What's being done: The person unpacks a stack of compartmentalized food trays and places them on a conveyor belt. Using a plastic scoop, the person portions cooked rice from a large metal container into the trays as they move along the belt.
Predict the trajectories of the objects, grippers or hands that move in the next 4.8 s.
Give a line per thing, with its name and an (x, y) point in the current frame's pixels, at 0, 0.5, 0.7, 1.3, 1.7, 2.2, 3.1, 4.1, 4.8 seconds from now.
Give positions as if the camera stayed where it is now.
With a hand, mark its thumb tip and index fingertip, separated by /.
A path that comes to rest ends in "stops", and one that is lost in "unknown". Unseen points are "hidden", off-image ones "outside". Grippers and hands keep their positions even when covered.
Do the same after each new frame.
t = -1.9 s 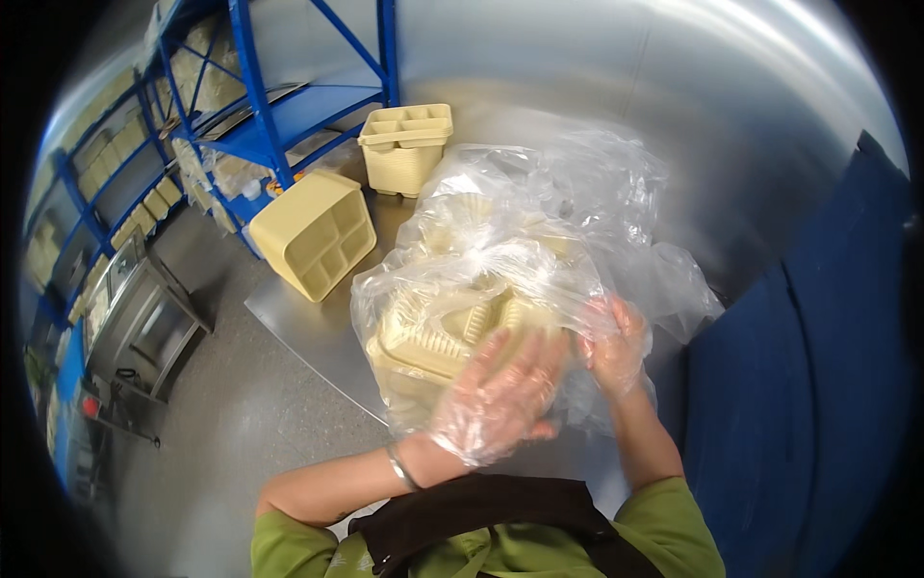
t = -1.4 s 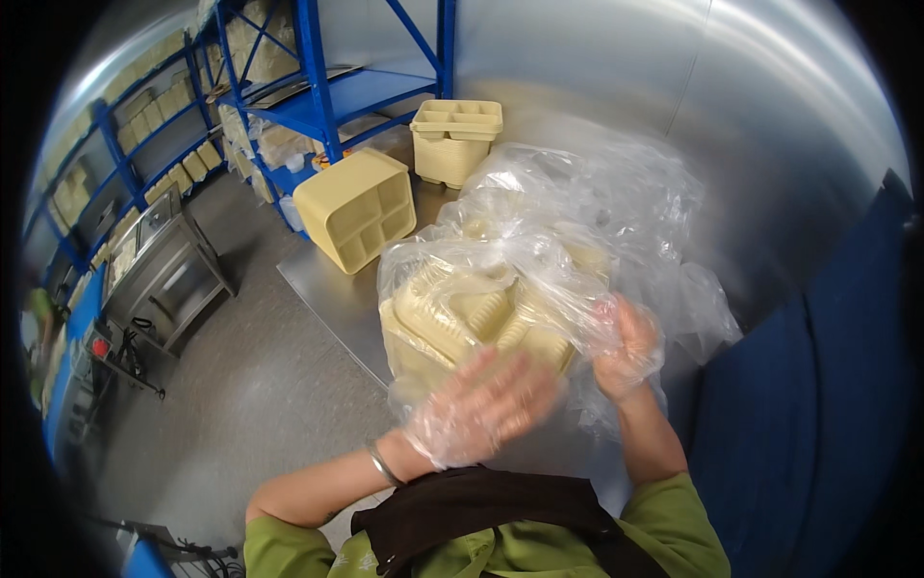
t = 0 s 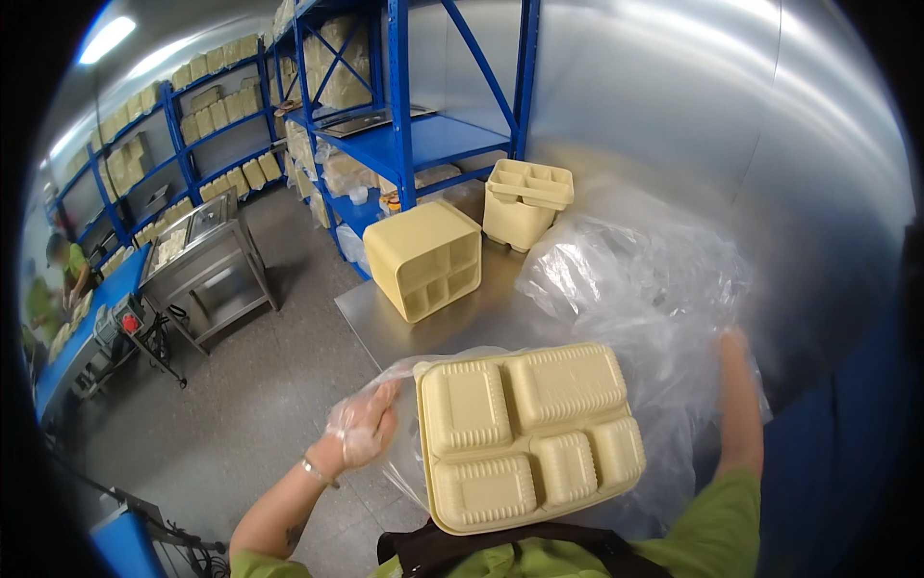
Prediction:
large stack of beige compartment trays: (527, 433) (513, 437) (528, 445) (635, 479) (619, 505) (563, 435) (551, 379) stops
clear plastic bag: (679, 354) (662, 399) (662, 399) (662, 399) (662, 399) hidden hidden hidden hidden
clear plastic bag: (409, 433) (401, 450) (412, 465) (520, 487) (510, 502) (557, 423) (550, 396) (770, 259) (676, 296)
left hand: (395, 409)/(399, 377) (419, 400)/(428, 397) (444, 435)/(442, 426) (668, 400)/(676, 379) (562, 452)/(588, 429) (494, 455)/(519, 456) (483, 308)/(474, 300) (473, 268)/(472, 267) (486, 455)/(497, 466)
right hand: (717, 336)/(723, 334) (614, 527)/(609, 527) (532, 531)/(521, 530) (637, 463)/(658, 442) (648, 481)/(678, 460) (556, 403)/(559, 329) (644, 440)/(629, 393) (828, 242)/(833, 240) (595, 313)/(600, 268)

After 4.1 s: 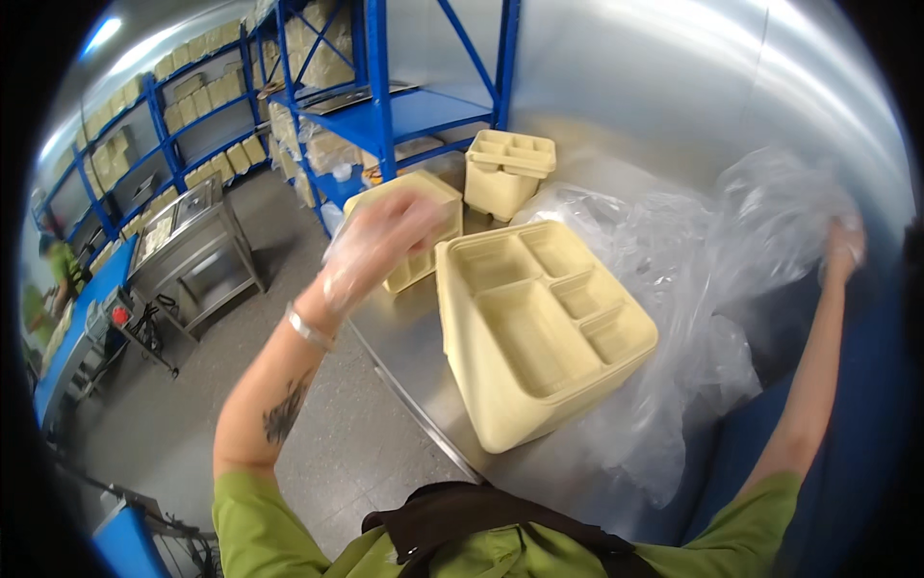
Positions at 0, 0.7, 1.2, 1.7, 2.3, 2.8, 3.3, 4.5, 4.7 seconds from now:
large stack of beige compartment trays: (537, 332) (538, 332) (482, 355) (474, 393) (480, 390) (481, 391) (480, 389) (467, 392) (466, 387)
clear plastic bag: (765, 231) (671, 257) stops
left hand: (451, 215)/(452, 218) (474, 420)/(487, 433) (385, 418)/(394, 420) (378, 380)/(361, 375) (383, 379)/(363, 373) (385, 379)/(364, 372) (384, 379)/(365, 373) (386, 381)/(362, 362) (389, 382)/(364, 358)
right hand: (826, 218)/(831, 217) (582, 272)/(589, 228) (567, 344)/(561, 299) (560, 423)/(555, 413) (590, 348)/(587, 343) (586, 348)/(583, 344) (583, 345)/(579, 344) (562, 387)/(571, 359) (563, 437)/(609, 392)

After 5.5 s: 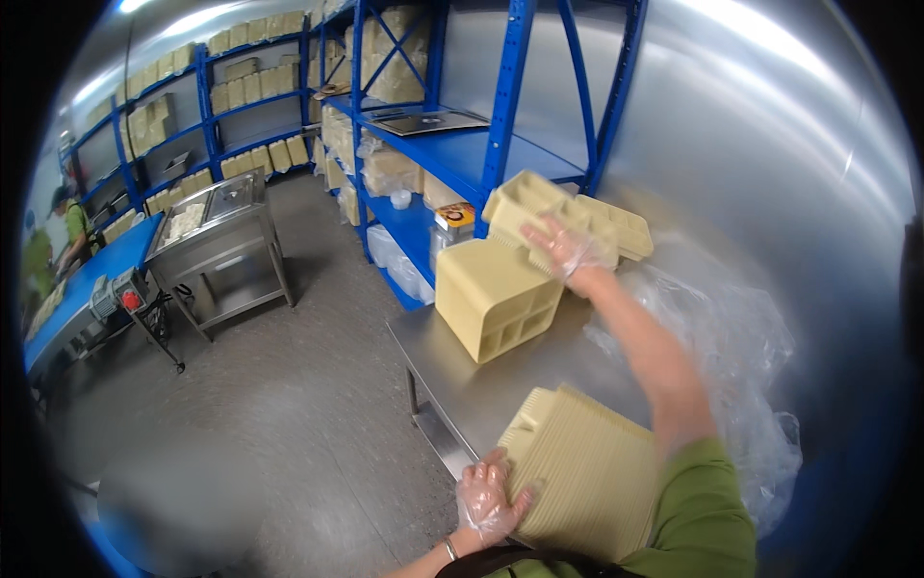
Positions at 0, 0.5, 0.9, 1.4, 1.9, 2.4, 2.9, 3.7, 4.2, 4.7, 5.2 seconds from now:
large stack of beige compartment trays: (585, 474) (574, 474) (565, 465) (393, 432) (307, 347) (286, 258) (290, 198) (237, 195) (227, 195) stops
thin stack of beige compartment trays: (549, 224) (505, 240) (505, 240) (505, 240) hidden hidden hidden hidden hidden hidden hidden
left hand: (535, 488)/(506, 469) (490, 445)/(489, 445) (494, 441)/(509, 443) (315, 447)/(335, 440) (261, 370)/(278, 369) (245, 281)/(257, 281) (253, 206)/(265, 207) (222, 200)/(222, 214) (232, 194)/(217, 210) (227, 190)/(214, 203) (228, 190)/(217, 196)
right hand: (564, 261)/(532, 231) (653, 374)/(657, 343) (609, 439)/(601, 438) (414, 348)/(413, 347) (311, 270)/(314, 276) (284, 218)/(285, 227) (285, 190)/(285, 199) (244, 186)/(244, 195) (226, 184)/(226, 192) (208, 182)/(204, 187) (204, 185)/(205, 188)

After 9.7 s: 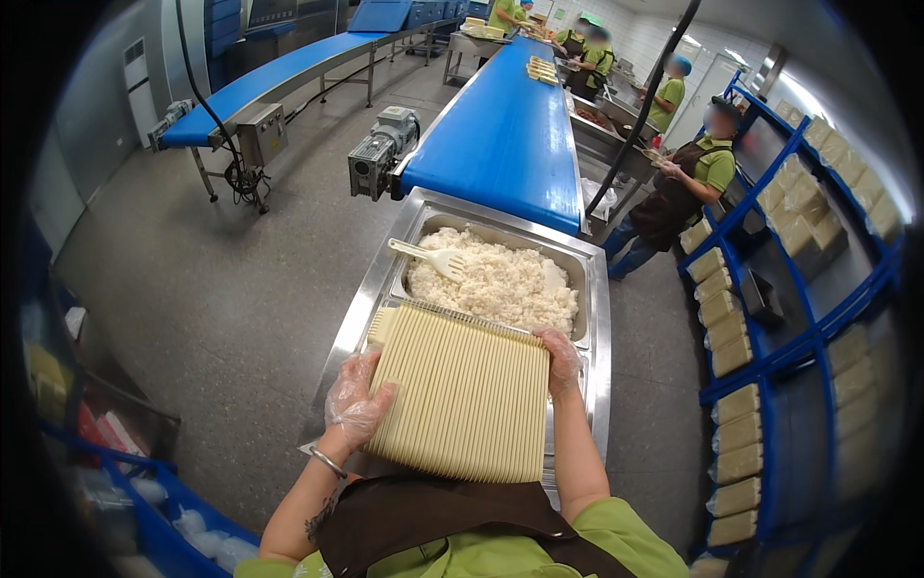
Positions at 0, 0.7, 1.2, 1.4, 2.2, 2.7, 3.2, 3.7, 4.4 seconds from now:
right hand: (546, 337)/(540, 334) (540, 336)/(535, 333) (538, 334)/(533, 331) (535, 334)/(530, 331) (531, 331)/(528, 331) (526, 330)/(522, 330) (518, 330)/(516, 326) (514, 329)/(508, 326) (511, 326)/(509, 327)

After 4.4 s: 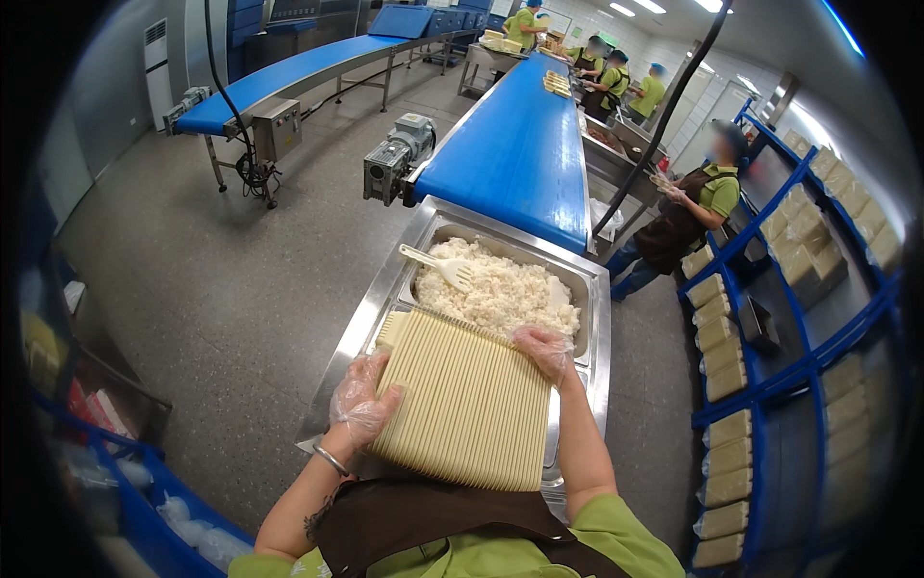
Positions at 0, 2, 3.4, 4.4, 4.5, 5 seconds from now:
large stack of beige compartment trays: (462, 400) (439, 392) (445, 339) (454, 357) (463, 362) (463, 362)
medium stack of beige compartment trays: hidden (566, 405) (595, 413) (595, 413) (595, 413) (571, 427)
left hand: (397, 390)/(383, 357) (408, 409)/(405, 371) (404, 388)/(422, 403) (340, 439)/(345, 441) (327, 436)/(331, 438) (252, 422)/(260, 426)
right hand: (517, 339)/(515, 339) (554, 440)/(563, 366) (451, 396)/(435, 364) (519, 406)/(533, 384) (544, 414)/(558, 396) (530, 448)/(541, 434)

